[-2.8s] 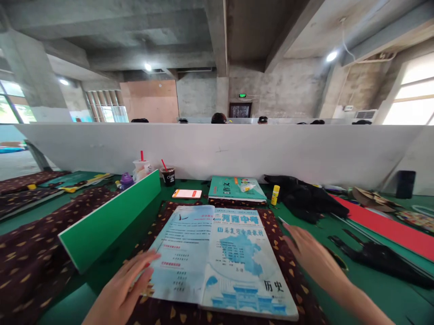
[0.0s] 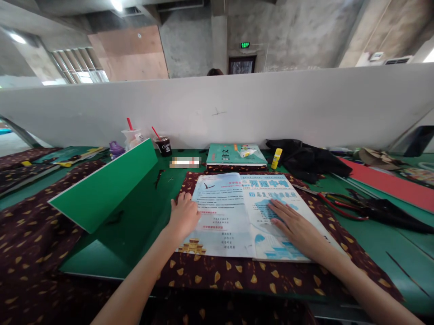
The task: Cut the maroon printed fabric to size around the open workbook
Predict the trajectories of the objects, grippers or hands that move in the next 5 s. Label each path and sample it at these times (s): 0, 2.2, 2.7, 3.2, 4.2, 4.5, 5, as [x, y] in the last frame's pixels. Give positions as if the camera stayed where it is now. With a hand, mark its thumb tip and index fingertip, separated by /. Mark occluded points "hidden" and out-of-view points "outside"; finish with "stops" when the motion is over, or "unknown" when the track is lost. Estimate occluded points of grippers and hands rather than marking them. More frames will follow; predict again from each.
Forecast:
left hand: [196, 210]/[195, 217] [193, 202]/[189, 195] unknown

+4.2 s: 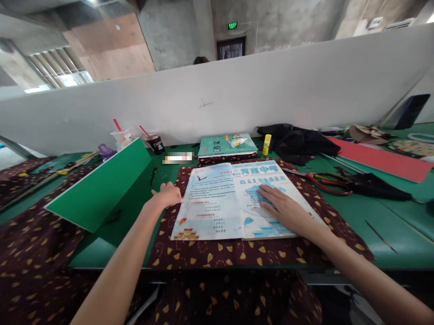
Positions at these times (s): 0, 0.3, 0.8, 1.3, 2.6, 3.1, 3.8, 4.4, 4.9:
left hand: [183, 199]/[179, 195] [181, 199]/[194, 195] [157, 221]/[177, 208] [154, 205]/[150, 210] [178, 217]/[187, 209] [164, 219]/[177, 213] [185, 183]/[187, 174] [194, 165]/[195, 164] [183, 164]/[185, 165]

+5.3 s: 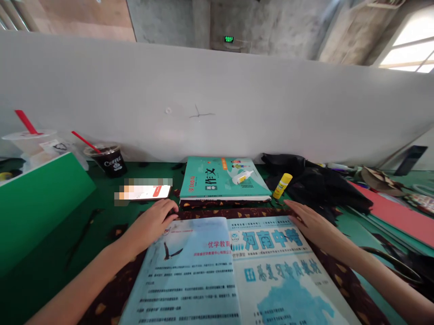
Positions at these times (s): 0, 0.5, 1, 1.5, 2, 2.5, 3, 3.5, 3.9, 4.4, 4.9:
open light-blue workbook: [233, 280] [233, 280] [233, 280] [233, 280] [233, 280] [233, 280] [233, 280] [233, 280] [247, 300] [251, 281] [261, 284]
left hand: [176, 214]/[177, 214] [173, 213]/[170, 215] [170, 211]/[166, 215] [166, 213]/[162, 216] [165, 213]/[161, 216] [156, 213]/[151, 217] [154, 213]/[148, 218] [150, 220]/[147, 209] [164, 278]/[168, 242] [175, 271]/[177, 236] [184, 269]/[184, 236]
right hand: [290, 218]/[284, 204] [290, 209]/[288, 211] [294, 204]/[288, 203] [209, 300]/[200, 262] [210, 302]/[199, 265] [282, 220]/[279, 214] [294, 216]/[289, 208] [299, 217]/[290, 205] [316, 266]/[300, 239] [322, 261]/[306, 234] [342, 265]/[321, 237]

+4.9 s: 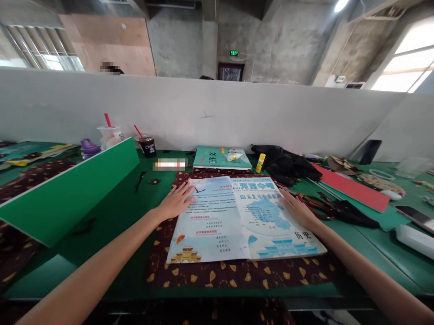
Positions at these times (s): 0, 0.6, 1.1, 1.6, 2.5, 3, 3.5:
right hand: [284, 199]/[279, 190] [297, 229]/[288, 213] [331, 213]/[328, 203] [310, 239]/[300, 227] [263, 214]/[261, 201] [264, 201]/[259, 192] [272, 200]/[267, 195]

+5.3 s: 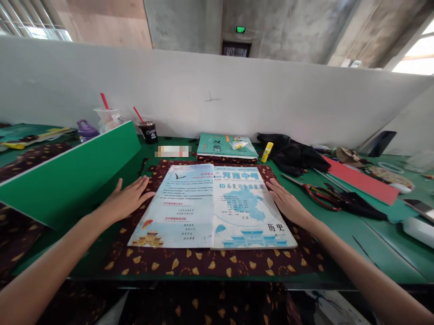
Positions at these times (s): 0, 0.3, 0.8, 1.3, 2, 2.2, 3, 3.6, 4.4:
maroon printed fabric piece: [212, 263] [212, 263] [212, 263] [221, 261] [219, 240] stops
left hand: [151, 192]/[155, 179] [152, 261]/[169, 241] [169, 274]/[187, 263] [170, 267]/[186, 249] [172, 238]/[167, 244] [171, 233]/[163, 242] stops
right hand: [271, 192]/[265, 183] [296, 236]/[288, 229] [302, 265]/[287, 254] [313, 251]/[305, 248] [306, 230]/[304, 233] [305, 231]/[303, 235] [313, 228]/[310, 232] stops

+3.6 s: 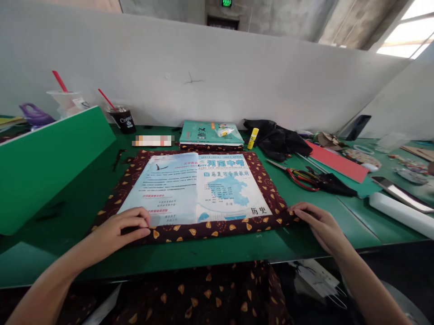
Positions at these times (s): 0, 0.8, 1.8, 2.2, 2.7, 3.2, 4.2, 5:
maroon printed fabric piece: [200, 231] [201, 231] [197, 254] [197, 254] [197, 254] [197, 254] [200, 252] [199, 234]
left hand: [150, 227]/[144, 237] [151, 228]/[144, 238] [127, 191]/[130, 175] [125, 193]/[133, 179] [116, 197]/[127, 188] [116, 201]/[122, 186] [196, 265]/[191, 247] [190, 230]/[185, 239]
right hand: [294, 209]/[292, 213] [294, 209]/[292, 213] [275, 188]/[270, 186] [259, 185]/[256, 175] [258, 185]/[253, 174] [278, 191]/[270, 182] [287, 231]/[281, 224] [288, 216]/[285, 220]

